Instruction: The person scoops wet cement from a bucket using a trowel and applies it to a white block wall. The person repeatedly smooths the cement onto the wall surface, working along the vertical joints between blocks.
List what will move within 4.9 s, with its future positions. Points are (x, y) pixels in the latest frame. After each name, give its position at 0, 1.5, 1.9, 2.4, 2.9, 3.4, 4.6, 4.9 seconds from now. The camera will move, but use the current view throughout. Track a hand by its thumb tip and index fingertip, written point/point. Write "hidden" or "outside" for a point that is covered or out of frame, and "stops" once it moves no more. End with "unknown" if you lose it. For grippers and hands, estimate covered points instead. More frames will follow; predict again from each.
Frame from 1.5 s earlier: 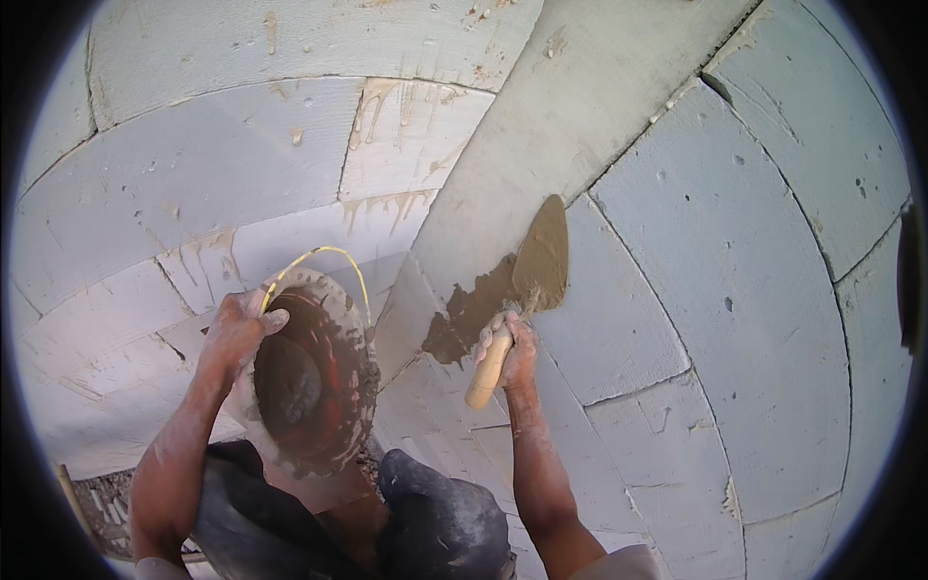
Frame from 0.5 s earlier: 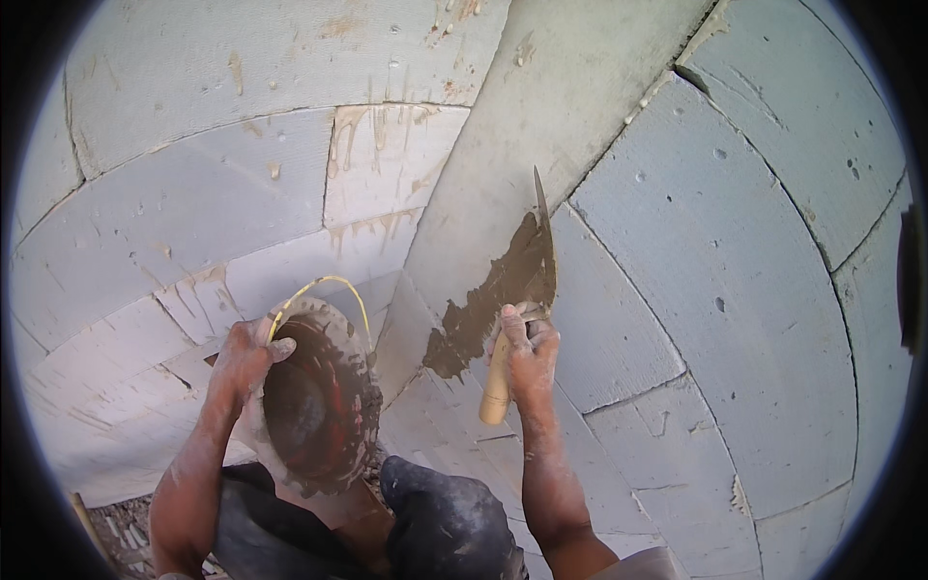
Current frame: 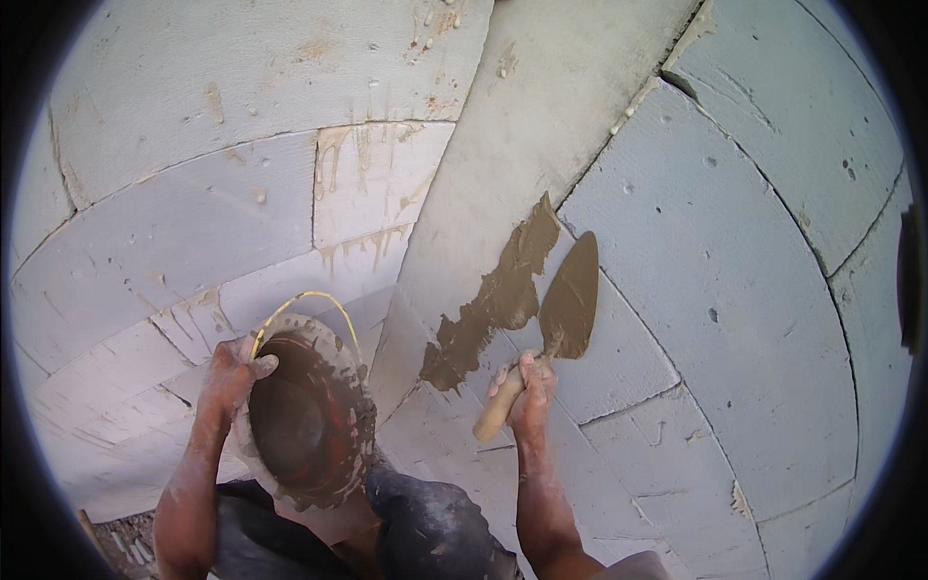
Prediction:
cement bucket with yellow handle: (304, 410) (360, 405) (379, 373) (345, 379) (348, 380) (326, 383) (284, 547) (275, 568)
trowel with wooden handle: (564, 322) (391, 460) (448, 419) (649, 290) (623, 247) (652, 254) (672, 199) (680, 277)
left hand: (271, 366)/(261, 340) (361, 372)/(337, 338) (331, 339)/(301, 329) (311, 345)/(282, 336) (311, 346)/(283, 337) (301, 356)/(277, 340) outside/(197, 556) outside/(184, 562)
right hand: (517, 355)/(509, 365) (436, 468)/(436, 456) (463, 456)/(462, 449) (616, 342)/(596, 361) (568, 292)/(564, 310) (611, 307)/(594, 318) (643, 259)/(639, 282) (641, 337)/(635, 358)

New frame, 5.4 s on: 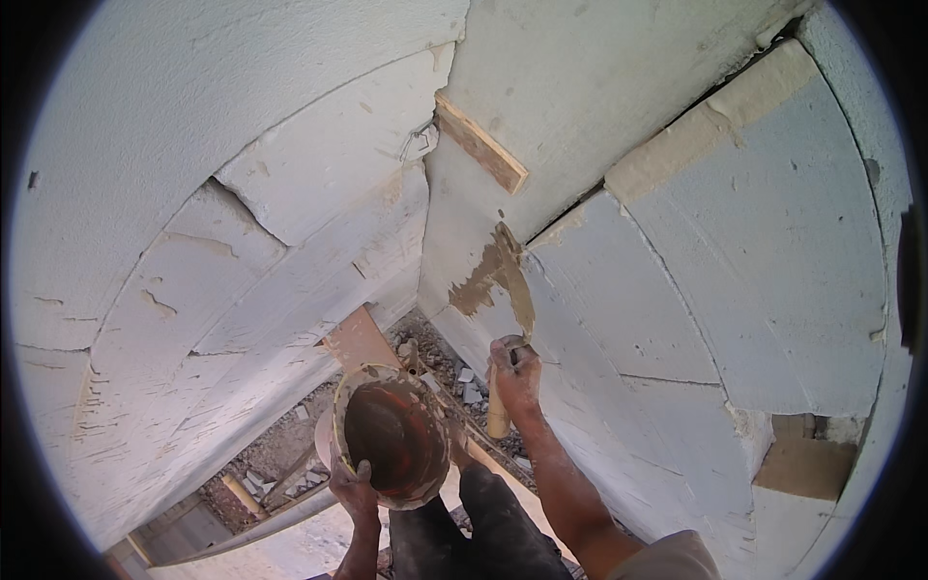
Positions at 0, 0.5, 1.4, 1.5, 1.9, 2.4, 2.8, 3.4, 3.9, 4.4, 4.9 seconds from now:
cement bucket with yellow handle: (390, 436) (390, 444) (419, 462) (411, 445) (365, 421) (302, 505) (321, 516) (355, 506) (337, 510) stops
trowel with wooden handle: (521, 316) (581, 343) (451, 483) (451, 467) (560, 363) (527, 308) (546, 309) (505, 269) (570, 320) (599, 313) (531, 304)
left hand: (367, 465)/(353, 458) (359, 474)/(344, 459) (352, 501)/(324, 462) (336, 484)/(312, 449) (293, 457)/(282, 435) (263, 534)/(253, 521) (288, 551)/(276, 539) (309, 536)/(305, 531) (300, 542)/(301, 544) (303, 545)/(293, 534) (307, 539)/(300, 531)
right hand: (493, 343)/(495, 350) (560, 389)/(558, 392) (492, 521)/(498, 495) (497, 511)/(506, 484) (539, 408)/(539, 414) (499, 356)/(511, 354) (490, 342)/(492, 349) (460, 290)/(457, 303) (536, 339)/(544, 349) (549, 341)/(545, 364) (489, 344)/(501, 340)

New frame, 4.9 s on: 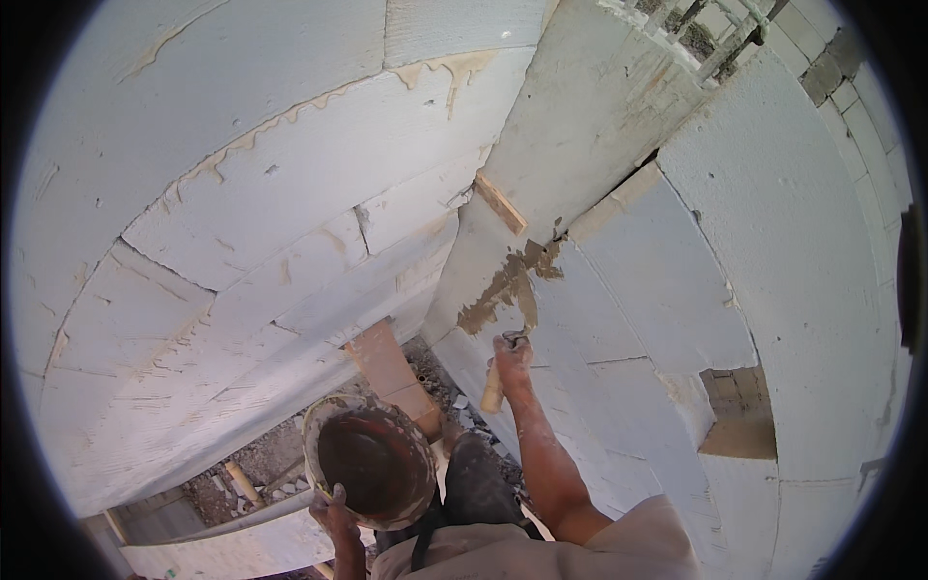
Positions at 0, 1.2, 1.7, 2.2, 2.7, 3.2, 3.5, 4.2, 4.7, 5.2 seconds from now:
cement bucket with yellow handle: (370, 463) (459, 398) (480, 357) (402, 395) (364, 439) (372, 445) (385, 433) (388, 437) (360, 445) (367, 473)
trowel with wooden handle: (526, 312) (494, 419) (501, 381) (591, 313) (564, 295) (544, 322) (513, 292) (563, 259) (565, 312) (596, 238)
left hand: (339, 487)/(332, 481) (450, 420)/(441, 400) (430, 369)/(420, 351) (353, 404)/(342, 391) (324, 457)/(318, 448) (334, 462)/(331, 453) (342, 451)/(337, 439) (346, 448)/(340, 438) (324, 462)/(314, 455) (331, 492)/(324, 486)
right hand: (496, 337)/(505, 337) (505, 435)/(510, 421) (511, 421)/(521, 404) (564, 344)/(559, 361) (525, 322)/(524, 336) (517, 356)/(518, 355) (485, 328)/(501, 324) (527, 302)/(538, 294) (529, 318)/(524, 324) (572, 263)/(548, 268)

